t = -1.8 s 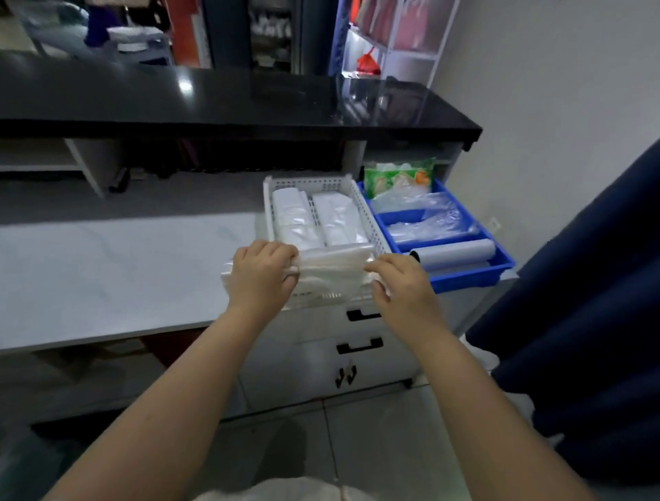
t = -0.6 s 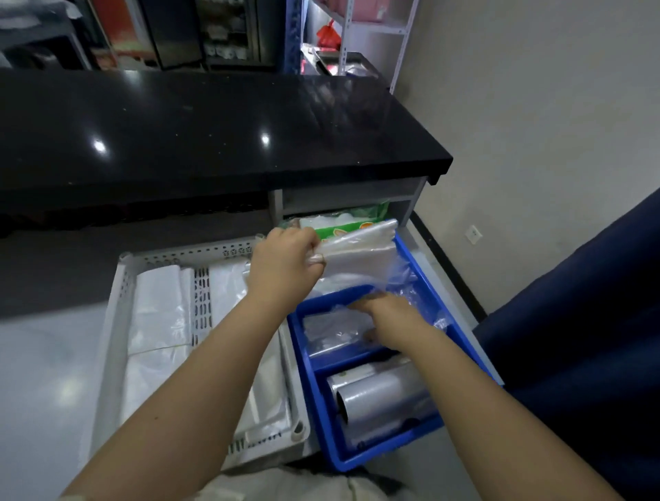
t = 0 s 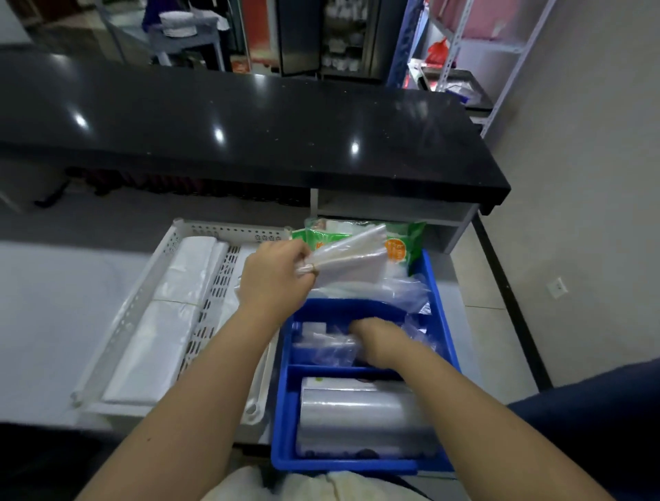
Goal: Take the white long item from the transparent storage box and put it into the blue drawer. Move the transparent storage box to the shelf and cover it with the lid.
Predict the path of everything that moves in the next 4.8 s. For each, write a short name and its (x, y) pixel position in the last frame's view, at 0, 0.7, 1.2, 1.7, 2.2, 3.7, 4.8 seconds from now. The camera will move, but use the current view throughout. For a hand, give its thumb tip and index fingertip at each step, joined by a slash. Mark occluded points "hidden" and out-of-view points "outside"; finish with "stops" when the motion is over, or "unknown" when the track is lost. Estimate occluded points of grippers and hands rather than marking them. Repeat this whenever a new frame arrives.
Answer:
banded bundle of white plastic bags: (328, 264) (364, 315) (355, 312) (361, 323) (357, 325) hidden hidden
crumpled clear plastic bags: (359, 343) (413, 354) (394, 342) (364, 350) (370, 347) stops
left hand: (314, 270)/(309, 260) (367, 328)/(361, 309) (351, 298)/(353, 280) (343, 344)/(346, 329) (337, 314)/(336, 296) unknown
right hand: (352, 355)/(345, 340) (421, 357)/(404, 346) (402, 340)/(386, 328) (378, 349)/(370, 323) (369, 322)/(360, 303) outside outside

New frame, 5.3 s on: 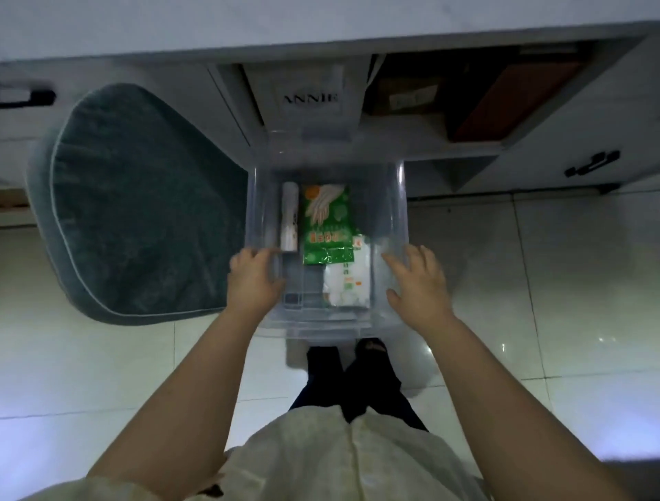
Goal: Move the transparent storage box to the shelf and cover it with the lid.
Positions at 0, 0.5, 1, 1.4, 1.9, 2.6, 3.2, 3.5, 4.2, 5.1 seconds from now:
transparent storage box: (327, 246) (334, 242) (425, 267) outside outside outside outside outside outside outside
left hand: (279, 282)/(276, 252) (261, 304)/(262, 265) (332, 316)/(341, 274) (627, 366)/(659, 252) outside outside outside outside outside outside
right hand: (390, 292)/(389, 252) (397, 307)/(408, 275) (523, 377)/(544, 315) outside outside outside outside outside outside outside

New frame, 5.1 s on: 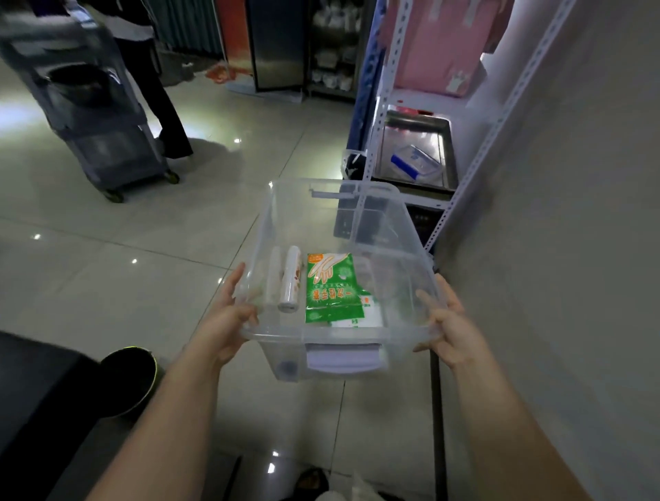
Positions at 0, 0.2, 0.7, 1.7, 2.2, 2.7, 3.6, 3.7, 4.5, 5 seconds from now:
transparent storage box: (338, 274) (324, 225) (284, 138) (301, 81) (323, 98) (327, 113) (358, 142) (361, 145) (366, 150) (365, 137)
left hand: (250, 323)/(249, 267) (256, 255)/(251, 213) (243, 154)/(231, 129) (266, 65)/(269, 51) (292, 75)/(303, 69) (309, 84)/(324, 83) (342, 110)/(357, 113) (345, 113)/(359, 115) (359, 119)/(360, 120) (350, 116)/(358, 117)
right hand: (421, 314)/(425, 274) (398, 253)/(398, 215) (340, 141)/(338, 126) (324, 88)/(331, 81) (327, 97)/(337, 87) (320, 101)/(332, 105) (333, 133)/(347, 140) (335, 136)/(347, 143) (346, 143)/(348, 149) (333, 141)/(335, 146)

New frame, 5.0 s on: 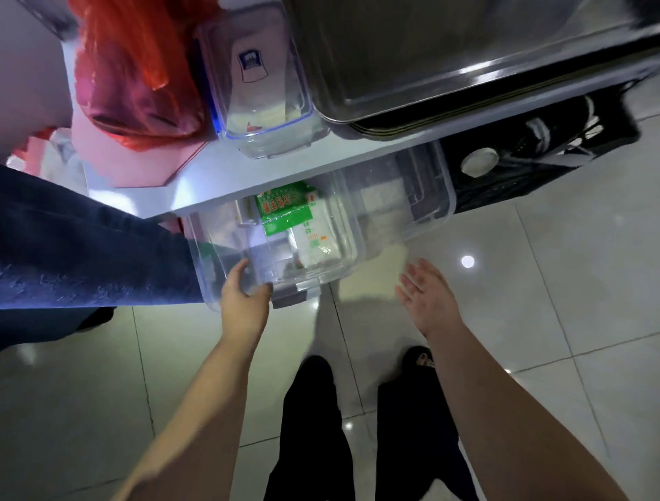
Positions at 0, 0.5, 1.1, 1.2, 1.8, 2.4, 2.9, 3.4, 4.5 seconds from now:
transparent box lid: (398, 188) (398, 188) (380, 187) (379, 187) (380, 198) (382, 214) (352, 224) (293, 230) (270, 225)
left hand: (268, 282)/(251, 259) (430, 207)/(421, 187) (438, 209)/(412, 168) (428, 214)/(421, 181) (408, 248)/(398, 197) (351, 278)/(357, 220) (297, 293)/(283, 266) (229, 305)/(208, 290) (208, 287)/(213, 286)
right hand: (416, 273)/(415, 263) (427, 267)/(413, 266) (384, 247)/(370, 247) (384, 240)/(374, 236) (388, 253)/(393, 247) (428, 263)/(427, 250) (425, 282)/(439, 251) (377, 263)/(389, 225) (356, 236)/(364, 233)

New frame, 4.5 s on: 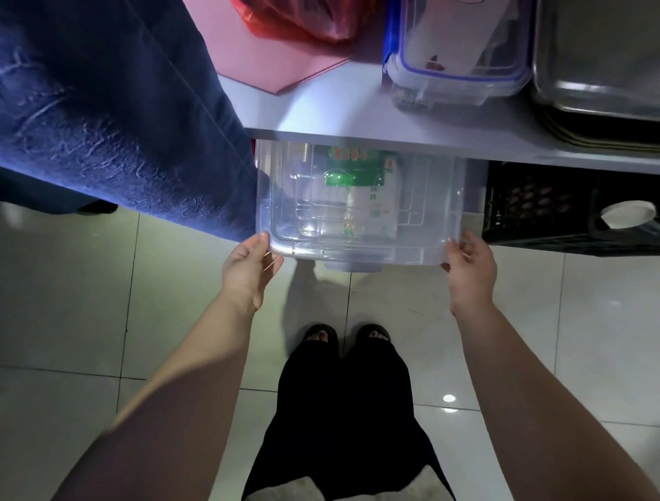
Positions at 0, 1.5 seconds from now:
left hand: (268, 233)/(271, 233) (327, 249)/(337, 234)
right hand: (448, 241)/(453, 239) (391, 252)/(379, 239)

